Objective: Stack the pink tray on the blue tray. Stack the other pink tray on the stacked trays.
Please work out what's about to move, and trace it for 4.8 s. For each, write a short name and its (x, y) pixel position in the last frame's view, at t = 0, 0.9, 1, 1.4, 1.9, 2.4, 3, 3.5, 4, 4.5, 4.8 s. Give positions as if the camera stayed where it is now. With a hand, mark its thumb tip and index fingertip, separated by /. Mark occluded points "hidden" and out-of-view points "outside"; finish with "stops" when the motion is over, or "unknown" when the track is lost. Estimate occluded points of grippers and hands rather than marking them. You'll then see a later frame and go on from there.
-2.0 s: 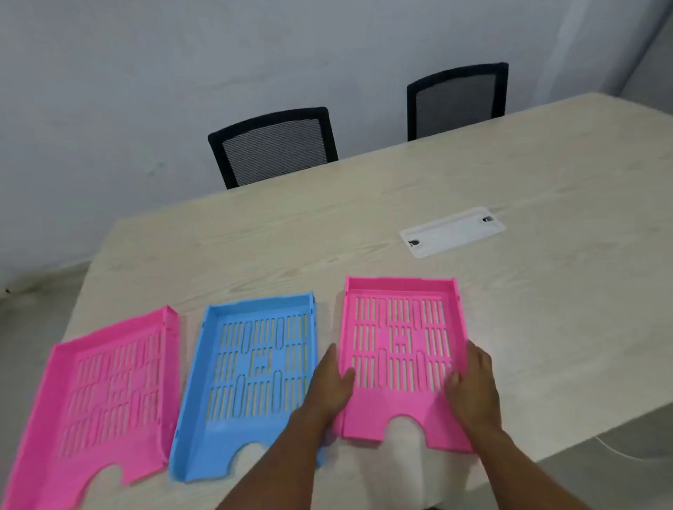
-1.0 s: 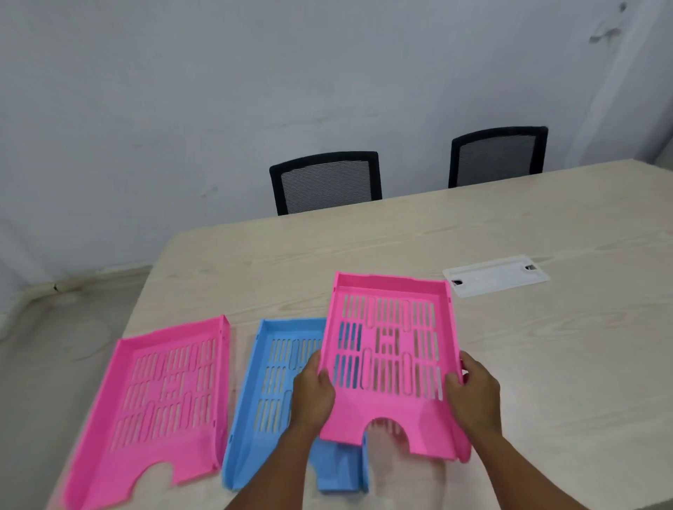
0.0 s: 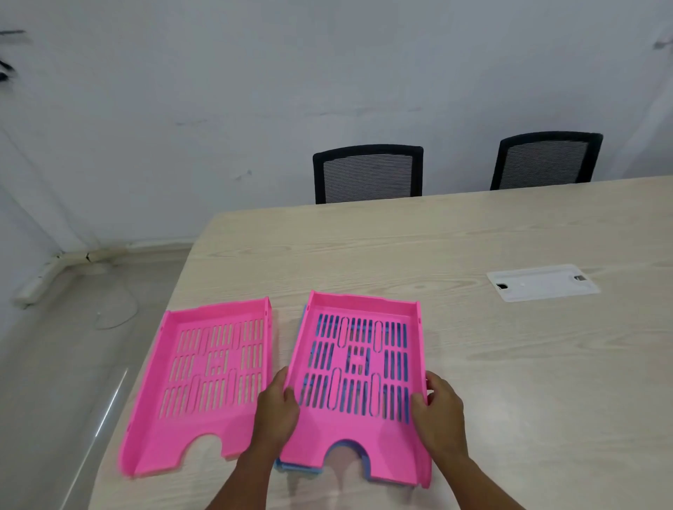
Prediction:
pink plastic tray: (355, 374) (347, 370) (348, 368) (359, 363) (362, 357) stops
pink plastic tray: (213, 372) (213, 372) (213, 372) (213, 372) (213, 372) (213, 372) (213, 372) (213, 372) (212, 377) (284, 338) (350, 337)
left hand: (289, 388)/(288, 366) (285, 377)/(281, 367) (286, 378)/(282, 371) (308, 393)/(291, 368) (305, 388)/(292, 365) (293, 378)/(285, 358) (199, 401)/(194, 385) (163, 420)/(134, 406) (130, 429)/(136, 412) (209, 389)/(206, 367) (283, 375)/(280, 352)
right hand: (419, 393)/(412, 379) (403, 380)/(399, 375) (414, 383)/(405, 378) (431, 377)/(425, 357) (432, 370)/(426, 351) (405, 359)/(403, 342) (291, 366)/(291, 350) (251, 399)/(264, 378) (265, 370)/(263, 354) (351, 345)/(355, 323) (426, 348)/(422, 334)

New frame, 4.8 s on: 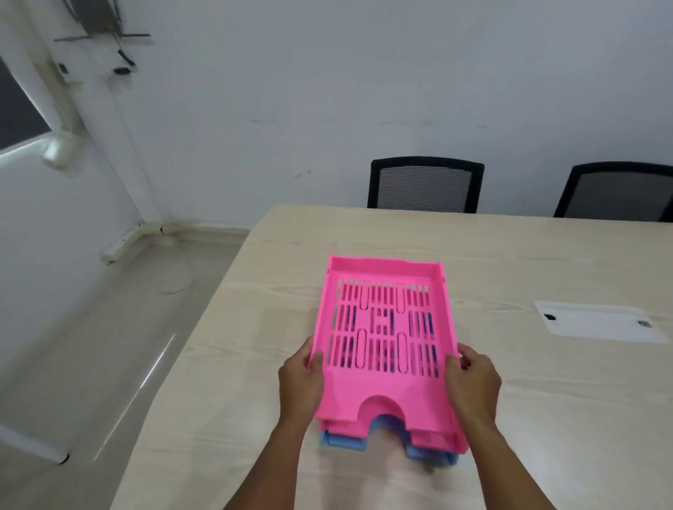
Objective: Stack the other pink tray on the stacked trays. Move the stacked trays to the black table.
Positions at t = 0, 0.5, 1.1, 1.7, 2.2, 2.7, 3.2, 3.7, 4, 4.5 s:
pink plastic tray: (387, 355) (387, 355) (387, 355) (392, 349) (391, 350) (389, 354) (349, 382) (206, 435) (24, 508) outside
blue plastic tray: (388, 365) (388, 365) (388, 365) (392, 359) (390, 358) (389, 363) (350, 392) (209, 446) outside outside
pink plastic tray: (382, 333) (393, 343) (393, 342) (392, 339) (391, 341) (389, 345) (349, 374) (197, 429) outside outside
left hand: (316, 353)/(317, 333) (330, 360)/(334, 344) (331, 355)/(333, 339) (350, 333)/(344, 340) (353, 340)/(353, 341) (344, 354)/(348, 352) (306, 400)/(303, 394) (120, 507)/(127, 488) outside outside
right hand: (456, 355)/(453, 343) (469, 367)/(463, 356) (467, 364)/(455, 358) (450, 351)/(439, 358) (445, 350)/(431, 361) (442, 359)/(426, 367) (411, 379)/(395, 390) (263, 401)/(243, 428) (85, 455)/(70, 486) outside

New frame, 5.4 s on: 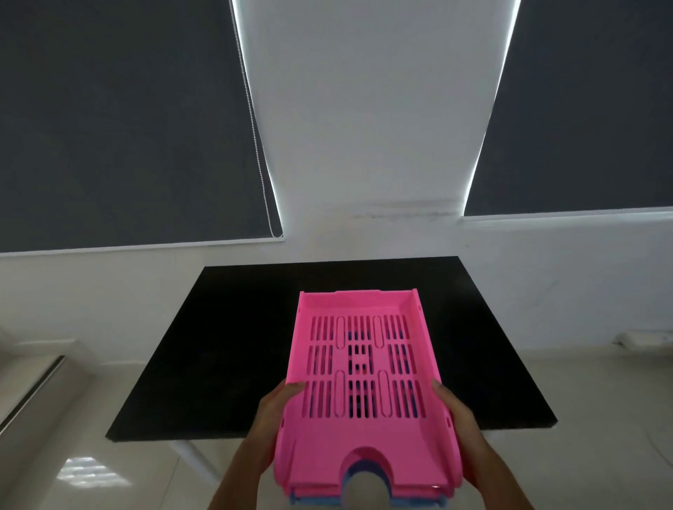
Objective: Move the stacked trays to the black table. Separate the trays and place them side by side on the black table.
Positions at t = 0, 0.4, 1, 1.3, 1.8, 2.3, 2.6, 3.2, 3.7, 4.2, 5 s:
pink plastic tray: (362, 380) (343, 337) (338, 318) stops
blue plastic tray: (362, 388) (345, 348) (340, 331) stops
pink plastic tray: (361, 371) (341, 327) (337, 309) (335, 309) (336, 308) (340, 300) (371, 286) (439, 296) (448, 328) (447, 335) (446, 335)
left hand: (306, 389)/(312, 385) (300, 330)/(303, 331) (299, 311)/(301, 314) (298, 313)/(299, 312) (294, 309)/(297, 291) (299, 296)/(306, 276) (330, 283)/(336, 266) (402, 289)/(399, 278) (410, 327)/(406, 317) (409, 339)/(399, 327) (407, 309)/(404, 295)
right hand: (428, 383)/(405, 391) (389, 332)/(378, 345) (379, 306)/(372, 315) (378, 310)/(373, 317) (381, 309)/(379, 298) (385, 300)/(386, 291) (420, 288)/(422, 278) (493, 294)/(492, 289) (502, 323)/(501, 319) (499, 331)/(498, 329) (472, 310)/(471, 305)

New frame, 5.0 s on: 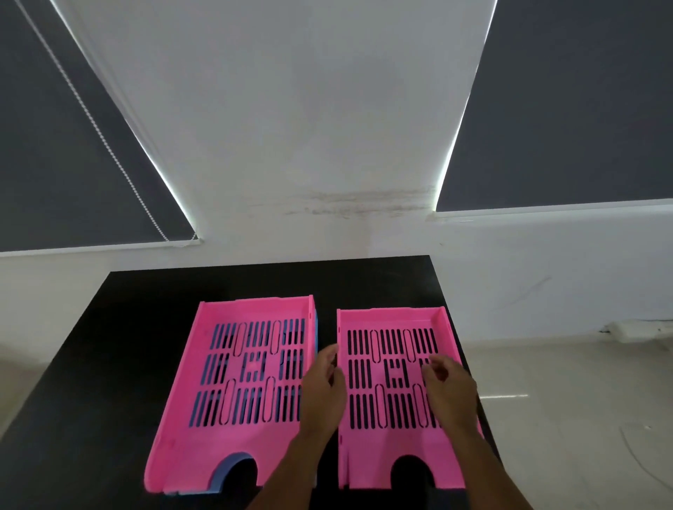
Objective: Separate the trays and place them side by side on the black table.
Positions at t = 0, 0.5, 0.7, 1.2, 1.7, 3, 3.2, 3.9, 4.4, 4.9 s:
pink plastic tray: (250, 376) (250, 376) (250, 376) (251, 379) (250, 375) (123, 406) (125, 406) (144, 401) stops
left hand: (336, 369)/(337, 345) (236, 377)/(237, 353) (187, 388)/(185, 372) (179, 383)/(192, 385) (173, 378)/(181, 387) (7, 429)/(20, 440) (11, 422)/(24, 434) (30, 407)/(39, 391) (165, 392)/(163, 377) (187, 395)/(177, 370)
right hand: (427, 368)/(428, 358) (326, 367)/(326, 358) (304, 377)/(309, 365) (302, 377)/(305, 370) (296, 386)/(296, 386) (141, 404)/(126, 405) (143, 408)/(134, 402) (164, 401)/(172, 381) (267, 398)/(276, 381) (305, 408)/(341, 386)

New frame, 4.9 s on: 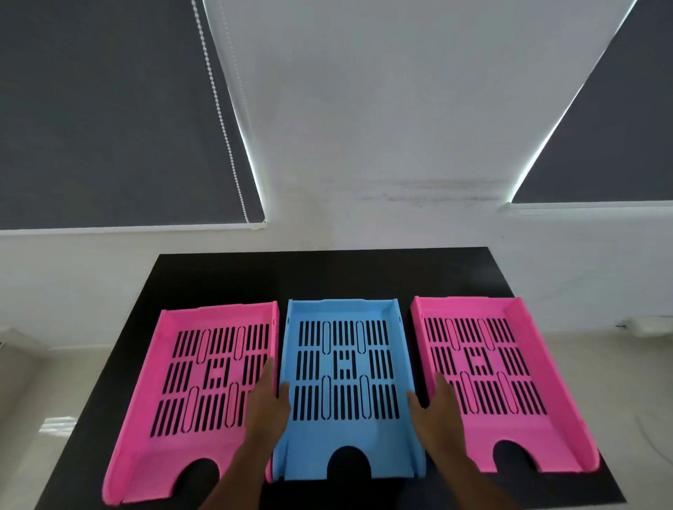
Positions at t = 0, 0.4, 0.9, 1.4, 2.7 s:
pink plastic tray: (214, 383) (222, 378) (223, 378) (224, 380) (238, 329)
blue plastic tray: (345, 375) (346, 375) (346, 374) (346, 374) (347, 318)
pink plastic tray: (482, 370) (471, 370) (465, 369) (466, 369) (451, 315)
left hand: (284, 382)/(267, 356) (284, 384)/(275, 358) (285, 383)/(275, 356) (289, 385)/(277, 357) (298, 329)/(287, 303)
right hand: (407, 394)/(438, 372) (408, 391)/(416, 378) (410, 391)/(409, 393) (409, 391)/(411, 379) (402, 329)/(411, 309)

